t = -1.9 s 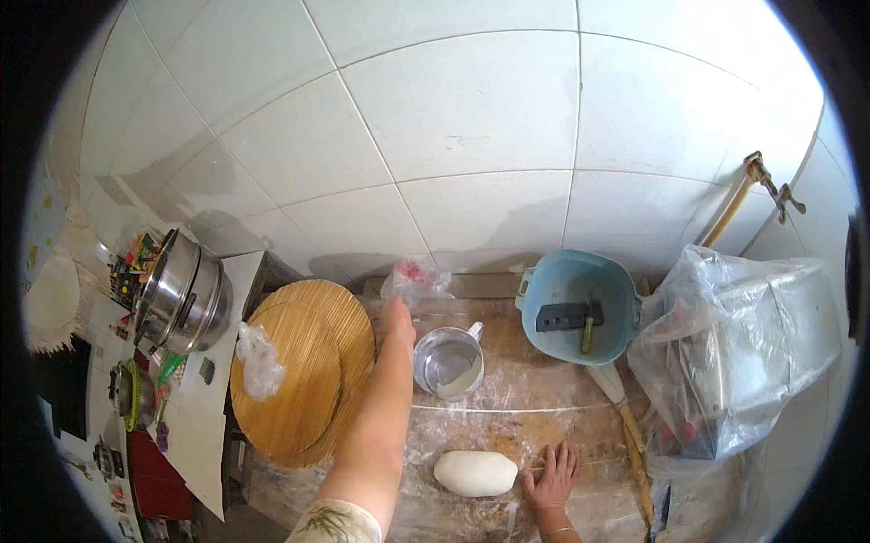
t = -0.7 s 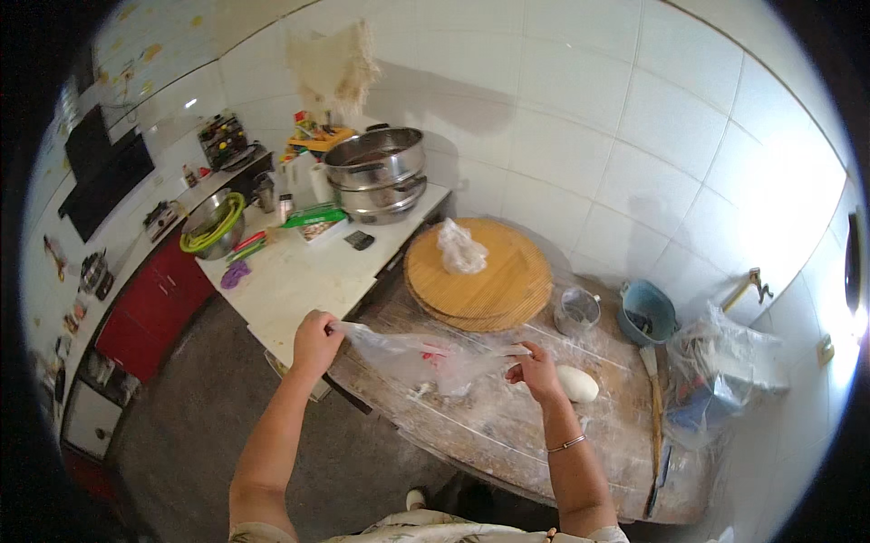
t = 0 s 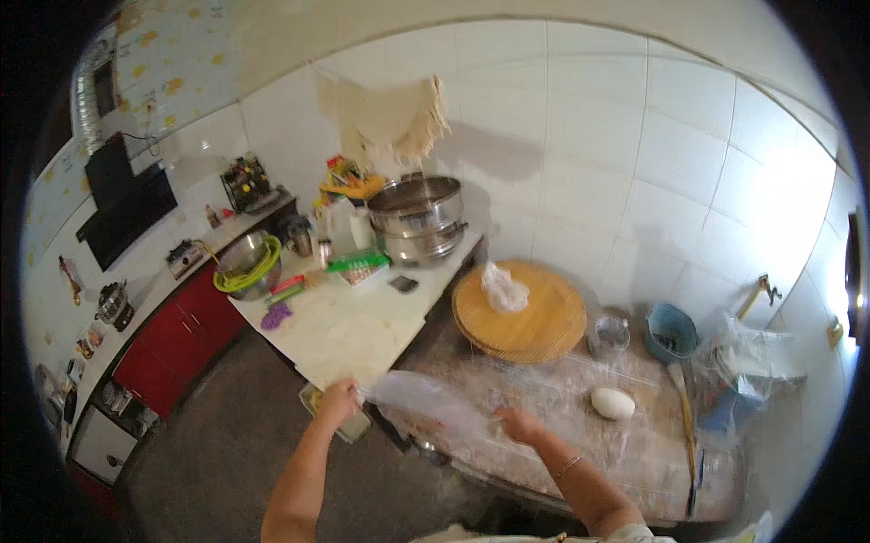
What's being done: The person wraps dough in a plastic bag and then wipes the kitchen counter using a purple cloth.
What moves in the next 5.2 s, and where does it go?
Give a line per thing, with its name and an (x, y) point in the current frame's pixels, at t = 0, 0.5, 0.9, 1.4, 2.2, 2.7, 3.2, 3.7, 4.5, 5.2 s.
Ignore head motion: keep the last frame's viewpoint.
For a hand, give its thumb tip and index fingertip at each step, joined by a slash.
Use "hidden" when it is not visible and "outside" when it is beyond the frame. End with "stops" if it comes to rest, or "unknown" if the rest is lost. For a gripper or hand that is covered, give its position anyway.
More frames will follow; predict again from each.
plastic carrier bag with red print: (428, 403) (427, 407) (435, 391) (479, 421) (519, 412) (549, 398) (557, 409) (526, 394) (388, 341) (388, 341)
small clear plastic bag: (504, 288) (504, 288) (504, 288) (504, 288) (504, 288) (504, 288) (504, 288) (504, 288) (504, 288) (537, 325)
left hand: (354, 370)/(358, 368) (403, 342)/(408, 336) (340, 415)/(346, 414) (440, 410)/(437, 398) (480, 396)/(479, 393) (520, 374)/(519, 375) (528, 366)/(522, 381) (473, 364)/(474, 369) (447, 340)/(430, 327) (509, 304)/(519, 305)
right hand: (499, 417)/(489, 413) (535, 409)/(515, 413) (498, 398)/(485, 391) (536, 409)/(530, 408) (578, 402)/(576, 404) (605, 395)/(601, 396) (608, 391)/(599, 398) (623, 397)/(610, 402) (611, 401)/(601, 407) (608, 385)/(597, 387)

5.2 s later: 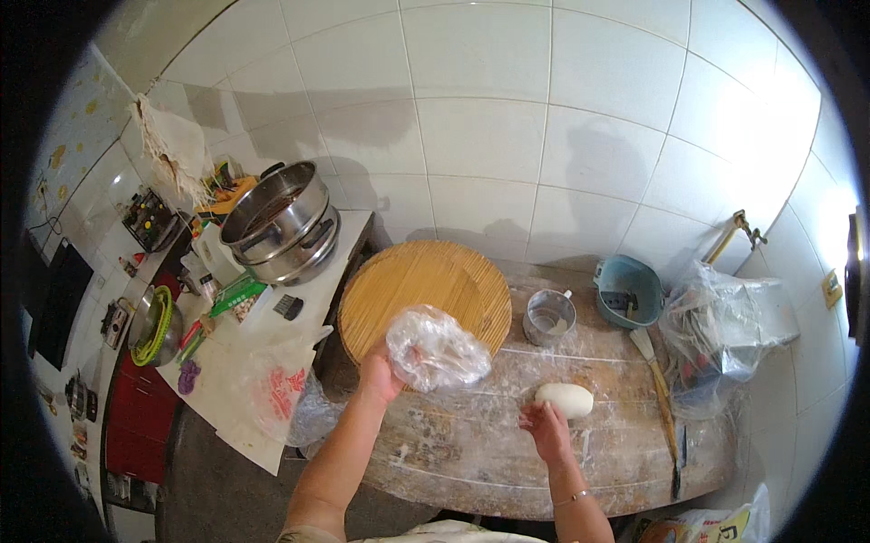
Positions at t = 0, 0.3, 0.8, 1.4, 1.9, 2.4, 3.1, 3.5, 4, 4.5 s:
small clear plastic bag: (435, 349) (464, 407) (498, 427) (480, 425) (535, 492) (542, 487) (540, 430) (539, 424) (524, 419) (504, 437)
left hand: (390, 334)/(406, 328) (437, 384)/(454, 383) (435, 392)/(443, 390) (428, 386)/(463, 382) (404, 465)/(415, 469) (445, 434)/(479, 427) (493, 426)/(508, 415) (483, 416)/(515, 424) (464, 423)/(474, 425) (429, 409)/(448, 409)
right hand: (546, 402)/(533, 403) (488, 418)/(489, 415) (560, 437)/(557, 435) (548, 431)/(533, 417) (638, 478)/(629, 482) (636, 486)/(623, 496) (602, 416)/(563, 416) (544, 447)/(532, 440) (594, 416)/(581, 405) (558, 435)/(549, 444)

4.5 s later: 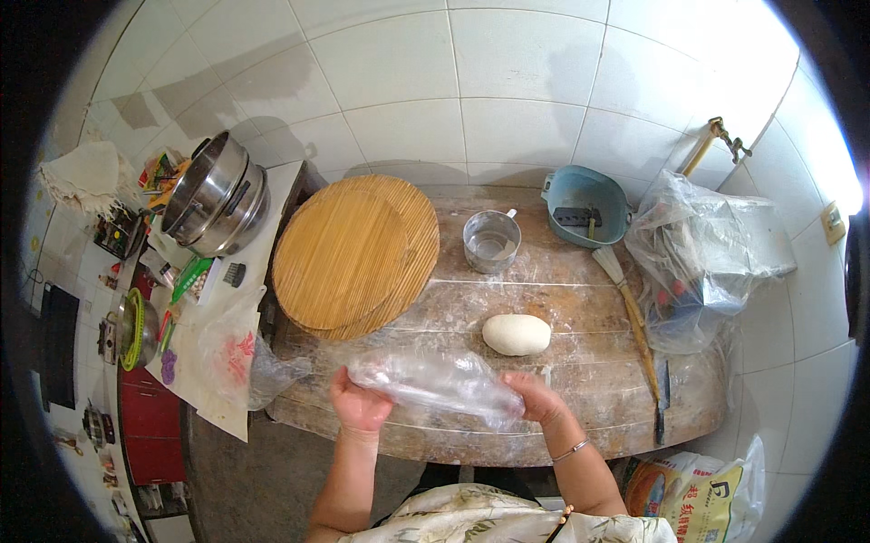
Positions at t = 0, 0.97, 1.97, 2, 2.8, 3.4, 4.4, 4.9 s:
small clear plastic bag: (435, 383) (467, 382) (426, 404) (423, 401) (388, 385) (437, 371) (437, 369) (438, 379)
oval lump of white dough: (517, 334) (517, 334) (517, 334) (517, 334) (517, 334) (510, 334) (469, 400) (472, 394)
left hand: (344, 358)/(362, 357) (405, 391)/(398, 393) (398, 386)/(401, 362) (395, 382)/(398, 364) (366, 384)/(356, 357) (415, 377)/(404, 345) (446, 413)/(451, 372) (457, 448)/(470, 405)
right hand: (503, 378)/(495, 387) (532, 353)/(516, 348) (449, 437)/(455, 408) (447, 437)/(451, 406) (418, 399)/(422, 389) (513, 361)/(520, 320) (460, 399)/(460, 371) (479, 378)/(455, 380)

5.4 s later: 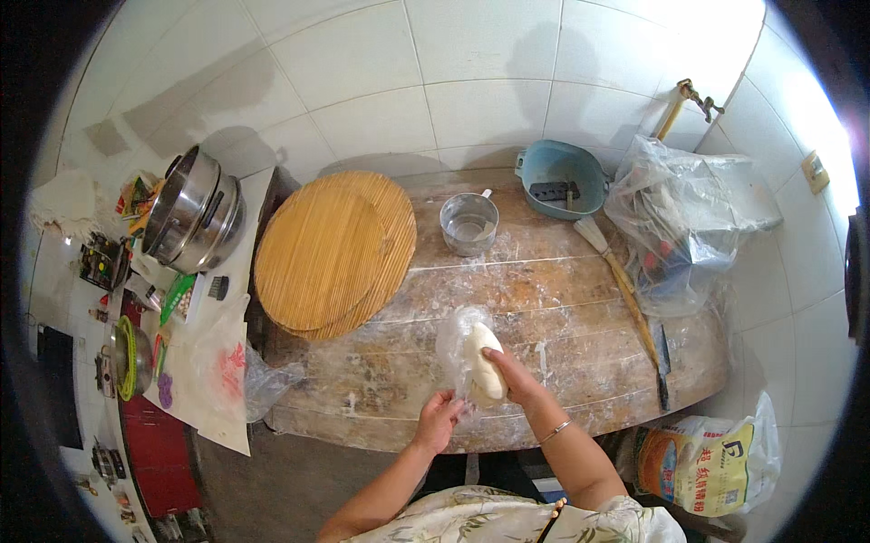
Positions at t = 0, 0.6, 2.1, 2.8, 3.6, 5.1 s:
small clear plastic bag: (462, 356) (424, 366) (429, 364) (435, 367) (431, 372) (428, 356)
oval lump of white dough: (487, 361) (422, 365) (425, 360) (428, 358) (430, 364) (427, 355)
left hand: (459, 401)/(460, 390) (399, 387)/(401, 382) (404, 385)/(396, 370) (430, 390)/(437, 394) (431, 403)/(436, 398) (439, 395)/(444, 379)
right hand: (484, 350)/(477, 347) (452, 340)/(462, 328) (464, 351)/(478, 342) (460, 389)/(460, 379) (435, 386)/(425, 393) (440, 366)/(445, 373)

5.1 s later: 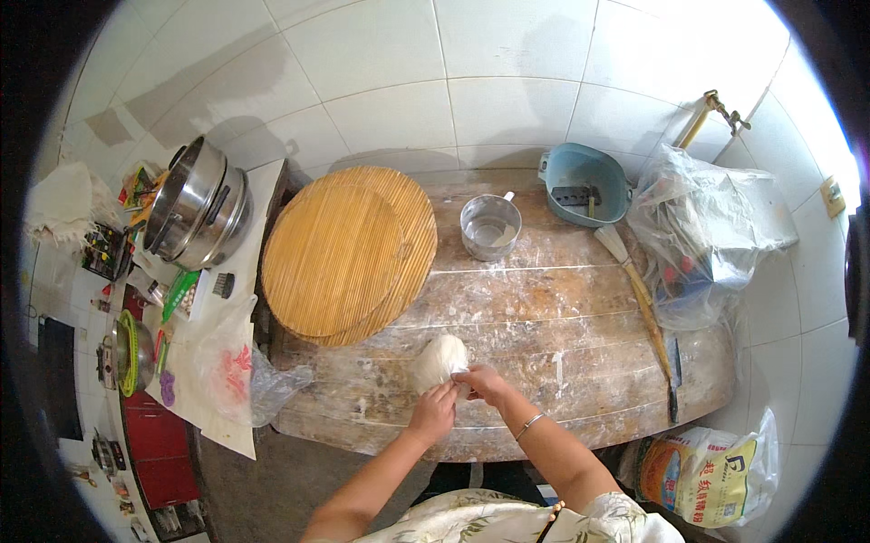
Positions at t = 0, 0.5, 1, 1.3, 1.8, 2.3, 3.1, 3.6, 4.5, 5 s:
small clear plastic bag: (440, 364) (439, 360) (442, 367) (439, 362) (441, 363) (445, 358) (436, 353) (413, 386) (405, 414) (406, 409)
oval lump of white dough: (440, 364) (441, 360) (442, 364) (441, 362) (443, 362) (446, 358) (438, 352) (414, 386) (406, 413) (406, 409)
left hand: (451, 404)/(457, 388) (437, 378)/(440, 379) (435, 376)/(427, 378) (441, 389)/(438, 388) (435, 387)/(430, 381) (444, 379)/(438, 376) (424, 374)/(407, 364) (398, 389)/(415, 395) (388, 403)/(389, 403) (391, 416)/(391, 400)
right hand: (452, 374)/(456, 381) (452, 392)/(443, 382) (475, 386)/(469, 394) (448, 378)/(447, 393) (454, 378)/(465, 376) (464, 376)/(470, 373) (425, 378)/(453, 344) (403, 420)/(404, 395) (424, 426)/(437, 413) (428, 429)/(430, 411)

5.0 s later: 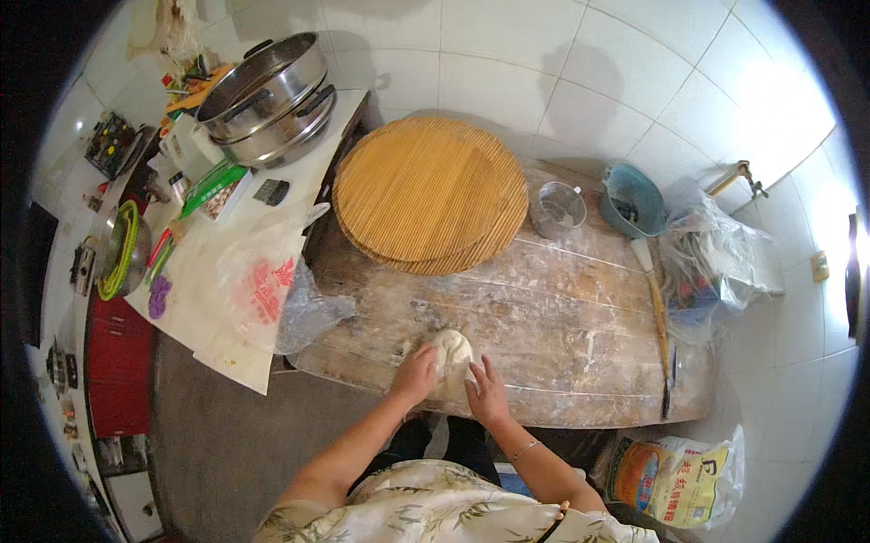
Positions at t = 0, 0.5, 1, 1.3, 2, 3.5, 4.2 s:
plastic carrier bag with red print: (268, 288) (268, 288) (268, 288) (268, 288) (268, 288) (270, 291) (243, 340)
small clear plastic bag: (450, 360) (450, 356) (444, 356) (449, 363) (449, 382) (441, 366) (437, 372)
oval lump of white dough: (450, 360) (450, 356) (444, 356) (449, 363) (449, 382) (441, 366) (437, 372)
left hand: (434, 364)/(436, 348) (459, 390)/(466, 359) (448, 376)/(446, 335) (465, 375)/(467, 352) (451, 350)/(452, 353) (315, 324)/(323, 328) (249, 363)/(253, 354)
right hand: (469, 383)/(474, 365) (488, 442)/(493, 435) (494, 460)/(494, 453) (518, 451)/(529, 439) (517, 415)/(504, 416) (433, 357)/(455, 338) (319, 320)/(340, 304)

